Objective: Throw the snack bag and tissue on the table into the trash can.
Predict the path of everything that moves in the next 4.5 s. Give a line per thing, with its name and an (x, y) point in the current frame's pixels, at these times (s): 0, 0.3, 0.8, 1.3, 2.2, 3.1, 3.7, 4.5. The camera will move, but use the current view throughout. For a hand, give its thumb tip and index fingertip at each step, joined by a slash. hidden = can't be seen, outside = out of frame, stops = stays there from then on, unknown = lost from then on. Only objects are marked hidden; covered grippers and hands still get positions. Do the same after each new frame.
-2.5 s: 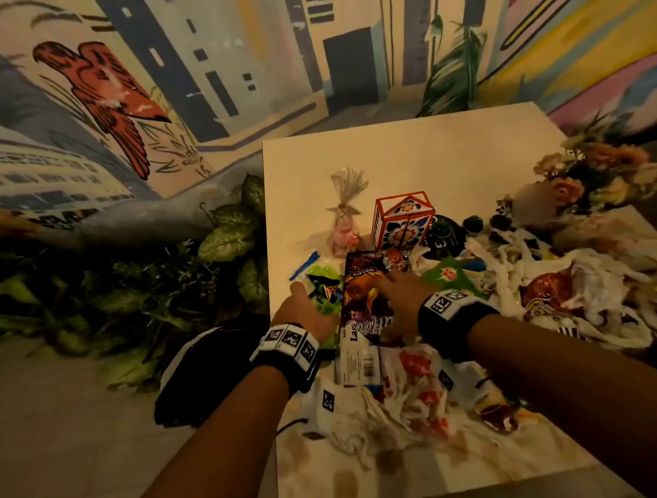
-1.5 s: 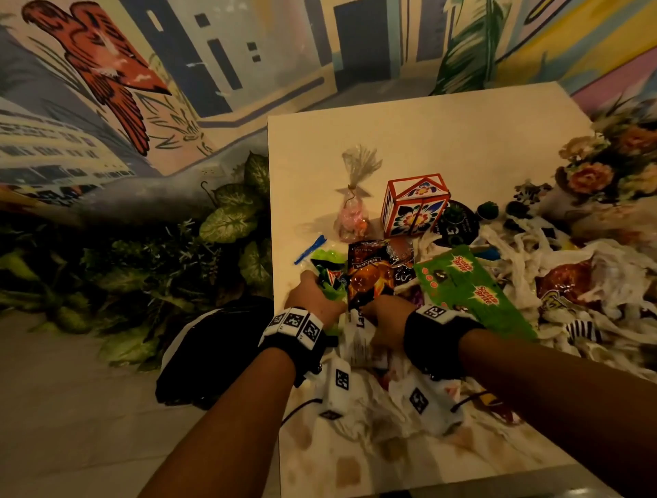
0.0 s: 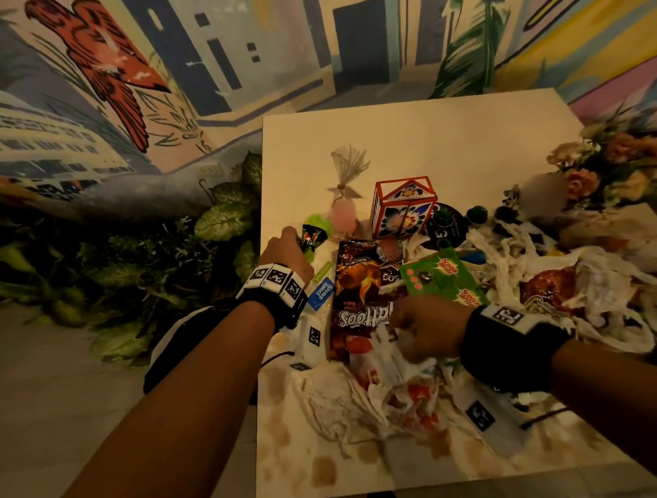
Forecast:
green bottle with blue-labelled clear wrapper: (315, 244) (314, 246) (312, 239) (318, 246) (330, 228) (209, 215) (80, 284) (201, 332)
flattened white carton with red-and-white wrapper: (388, 359) (381, 375) (408, 310) (447, 279) (537, 162) (334, 133) (99, 225) (214, 325)
left hand: (305, 268)/(295, 244) (308, 272)/(295, 250) (309, 268)/(295, 242) (321, 275)/(302, 246) (336, 261)/(310, 226) (229, 245)/(196, 218) (90, 293)/(74, 288) (201, 348)/(188, 342)
right hand: (404, 346)/(410, 353) (392, 365)/(400, 365) (414, 313)/(409, 305) (442, 267)/(435, 252) (532, 182)/(521, 108) (331, 141)/(323, 93) (116, 227)/(109, 200) (216, 333)/(217, 322)

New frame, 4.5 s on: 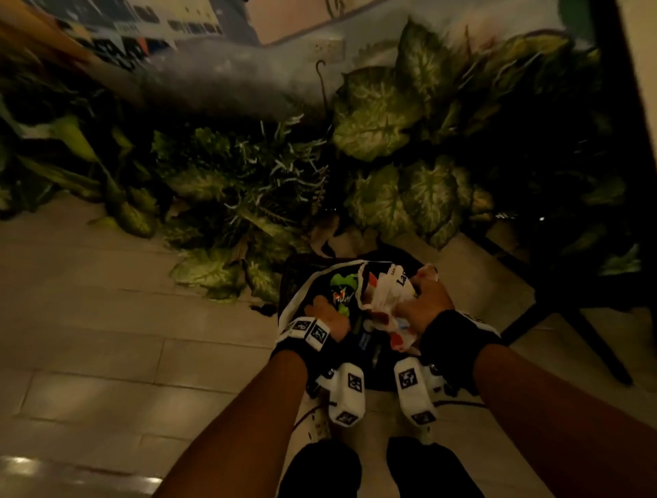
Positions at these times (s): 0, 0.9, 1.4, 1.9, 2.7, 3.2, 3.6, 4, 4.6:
flattened white carton with red-and-white wrapper: (391, 298) (359, 317) (489, 381) stops
dark purple Piattos snack bag: outside outside outside outside outside outside outside outside (314, 289)
green Scotch-Brite packet: outside outside outside outside outside outside outside hidden (546, 258)
left hand: (349, 319)/(320, 302) (334, 311)/(326, 316) (459, 247)/(446, 254) outside outside outside outside outside (337, 279)/(294, 245)
right hand: (395, 312)/(399, 295) (374, 330)/(371, 327) (514, 324)/(503, 299) unknown

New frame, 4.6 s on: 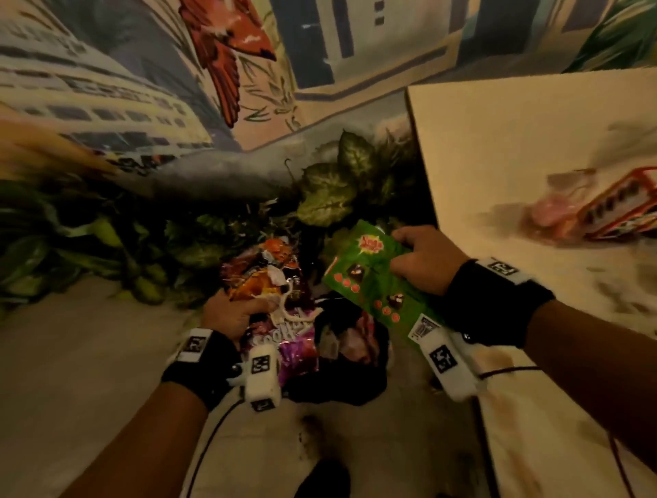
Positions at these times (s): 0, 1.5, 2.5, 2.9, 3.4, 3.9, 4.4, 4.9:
dark purple Piattos snack bag: (272, 308) (310, 339) (321, 348) (325, 352) stops
green Scotch-Brite packet: (378, 279) (337, 330) (344, 333) stops
small white tissue scrap: hidden hidden hidden hidden outside outside outside (495, 244)
left hand: (281, 301)/(261, 287) (300, 337)/(287, 346) (537, 284)/(539, 285) (645, 315)/(615, 290) outside (642, 314)/(645, 304) outside (471, 241)/(485, 231)
right hand: (388, 266)/(378, 263) (333, 332)/(337, 323) outside outside outside outside outside outside

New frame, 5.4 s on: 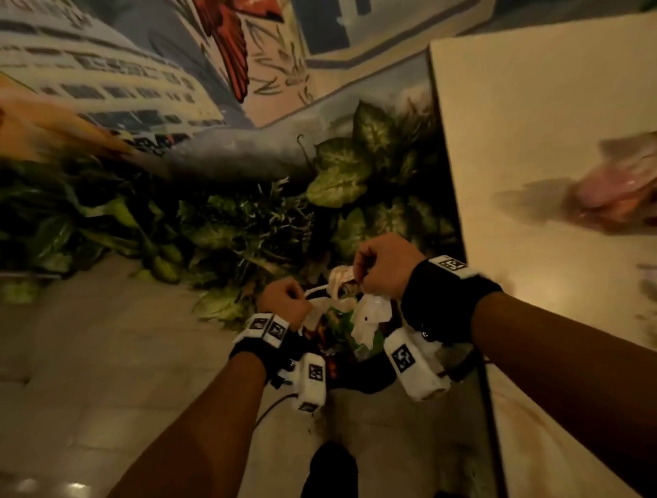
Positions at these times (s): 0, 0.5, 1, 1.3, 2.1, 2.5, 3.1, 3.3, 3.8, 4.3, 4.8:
small white tissue scrap: (316, 310) (326, 323) (322, 323) hidden hidden hidden hidden hidden hidden hidden hidden
twisted tissue strip with white scrap: (359, 303) (352, 336) (334, 331) (327, 328) stops
small crumpled white tissue: hidden hidden hidden hidden outside outside outside outside outside outside (572, 224)
left hand: (302, 305)/(301, 302) (322, 321)/(321, 318) (321, 330)/(321, 328) (297, 290)/(302, 292) outside outside outside outside outside outside (496, 193)/(513, 192)
right hand: (367, 286)/(358, 283) (357, 321)/(355, 322) (342, 326)/(346, 315) (346, 304)/(346, 297) outside outside outside outside outside outside outside

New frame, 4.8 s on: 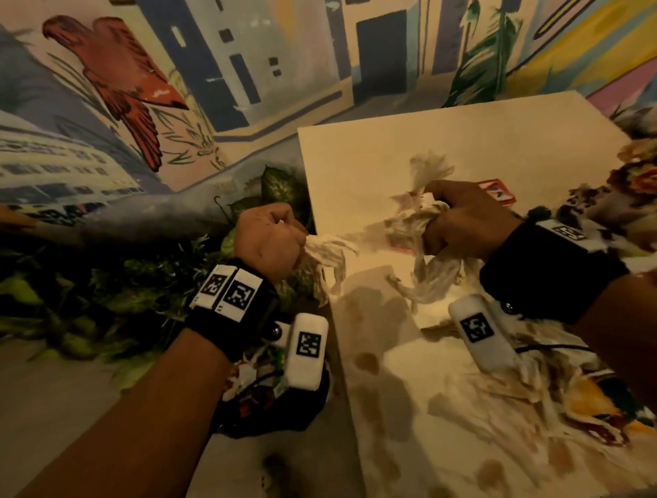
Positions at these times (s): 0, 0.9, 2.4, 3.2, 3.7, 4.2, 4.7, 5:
small crumpled white tissue: (328, 257) (215, 359) (238, 353) (277, 361) (321, 370) stops
large crumpled white tissue: (426, 246) (255, 337) (261, 356) (290, 360) (318, 365) stops
stained tissue wad: (488, 416) (488, 416) (488, 416) (488, 416) (488, 416) (488, 416) (482, 379) (484, 365)
bunch of stained tissue strips: (534, 370) (534, 370) (534, 370) (534, 370) (534, 370) (534, 370) (530, 349) (534, 328)
left hand: (304, 241)/(302, 241) (192, 356)/(188, 352) (222, 355)/(221, 357) (329, 289)/(328, 287) (514, 368)/(488, 302) (527, 453)/(506, 336) (491, 380)/(493, 348) (499, 361)/(488, 349)
right hand: (425, 248)/(423, 223) (246, 336)/(253, 321) (245, 365)/(256, 336) (377, 354)/(371, 331) (591, 377)/(567, 331) (557, 394)/(519, 357) (550, 360)/(536, 344) (558, 331)/(554, 314)

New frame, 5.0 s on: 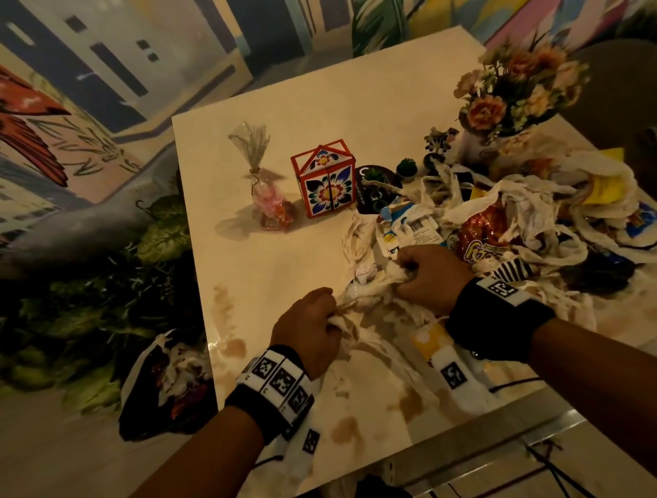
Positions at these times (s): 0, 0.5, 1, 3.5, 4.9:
stained tissue wad: (349, 329) (306, 268) (224, 237) (188, 355) hidden
bunch of stained tissue strips: (382, 285) (399, 246) (403, 183) (198, 359) hidden
left hand: (339, 325)/(339, 314) (311, 272)/(292, 262) (229, 231)/(205, 220) (192, 364)/(178, 358) (273, 266)/(278, 263)
right hand: (392, 285)/(396, 268) (421, 224)/(415, 202) (399, 142)/(399, 111) (189, 380)/(201, 361) (391, 265)/(390, 248)

